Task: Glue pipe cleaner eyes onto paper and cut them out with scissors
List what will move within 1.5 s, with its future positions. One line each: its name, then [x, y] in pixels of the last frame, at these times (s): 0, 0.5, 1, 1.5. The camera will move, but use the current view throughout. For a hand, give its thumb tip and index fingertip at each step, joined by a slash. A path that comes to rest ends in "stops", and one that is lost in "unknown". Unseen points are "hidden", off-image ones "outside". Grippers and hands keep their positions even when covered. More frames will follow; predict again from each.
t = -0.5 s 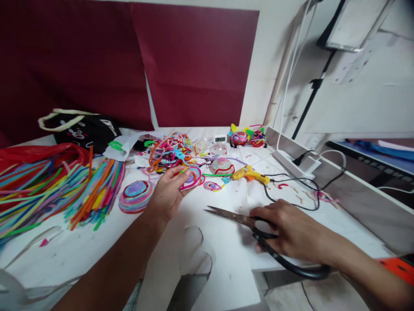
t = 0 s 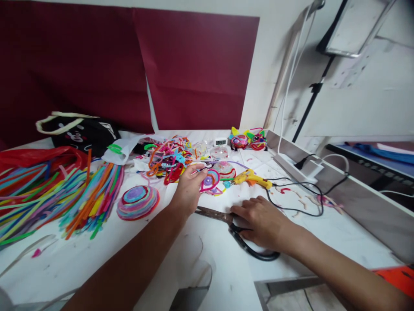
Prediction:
large pink-rimmed pipe cleaner eye: [208, 180] [219, 180] [227, 173] [232, 174]
left hand: [210, 171]/[205, 166] [219, 167]/[213, 162] [220, 157]/[227, 165] [239, 168]/[235, 173]
right hand: [244, 233]/[232, 217] [222, 173]/[226, 184] [230, 167]/[231, 175] [235, 168]/[237, 177]

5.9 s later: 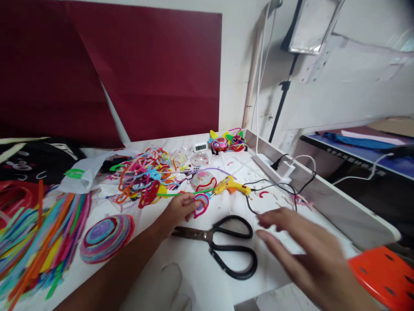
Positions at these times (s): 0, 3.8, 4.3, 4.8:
large black-handled scissors: [213, 239] hidden hidden [249, 263]
large pink-rimmed pipe cleaner eye: [201, 205] [194, 232] stops
left hand: [204, 204]/[199, 205] [201, 223]/[199, 231] [201, 225]/[198, 233] [203, 224]/[202, 232]

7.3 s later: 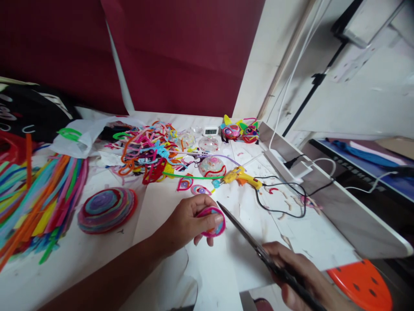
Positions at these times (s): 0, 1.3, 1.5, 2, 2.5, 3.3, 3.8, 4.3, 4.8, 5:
large black-handled scissors: [268, 259] [264, 257] [267, 253] [272, 236] [253, 227] [256, 228] [252, 225] [265, 235] [275, 261] [274, 262]
large pink-rimmed pipe cleaner eye: [212, 221] [206, 203] [204, 203] [196, 191] [208, 192] [218, 211] [209, 209] [207, 209] [214, 220] [215, 222]
left hand: [224, 216]/[216, 219] [208, 195]/[206, 185] [207, 195]/[207, 190] [198, 183]/[193, 180] [210, 191]/[208, 186] [233, 210]/[225, 208] [219, 204]/[214, 204] [215, 203]/[211, 205] [223, 216]/[219, 220] [224, 219]/[220, 223]
right hand: [279, 283]/[260, 260] [272, 275]/[255, 253] [262, 270]/[256, 255] [277, 245]/[267, 223] [261, 234]/[254, 223] [227, 216]/[232, 229] [275, 250]/[261, 231] [277, 258]/[279, 237] [273, 287]/[266, 251] outside/[273, 251]

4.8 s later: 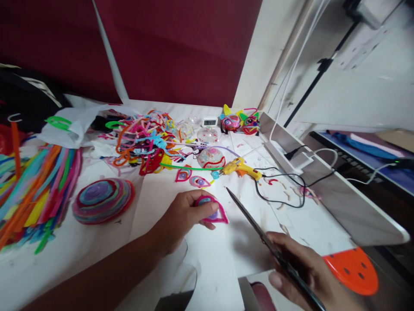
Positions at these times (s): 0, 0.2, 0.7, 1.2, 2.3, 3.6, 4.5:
large black-handled scissors: [273, 249] [272, 250] [268, 256] [269, 258] [266, 259] [275, 235] [278, 224]
large pink-rimmed pipe cleaner eye: [213, 210] [213, 211] [214, 215] [215, 217] [216, 219] [209, 199] [211, 194]
left hand: [221, 206]/[217, 210] [222, 209]/[218, 212] [225, 213]/[222, 215] [226, 214]/[224, 215] [224, 215]/[223, 217] [208, 189]/[208, 189] [207, 197]/[208, 180]
right hand: [270, 273]/[264, 239] [276, 297]/[272, 239] [272, 308]/[270, 244] [268, 307]/[266, 246] [268, 290]/[257, 262] [266, 244]/[265, 226] [273, 232]/[270, 215]

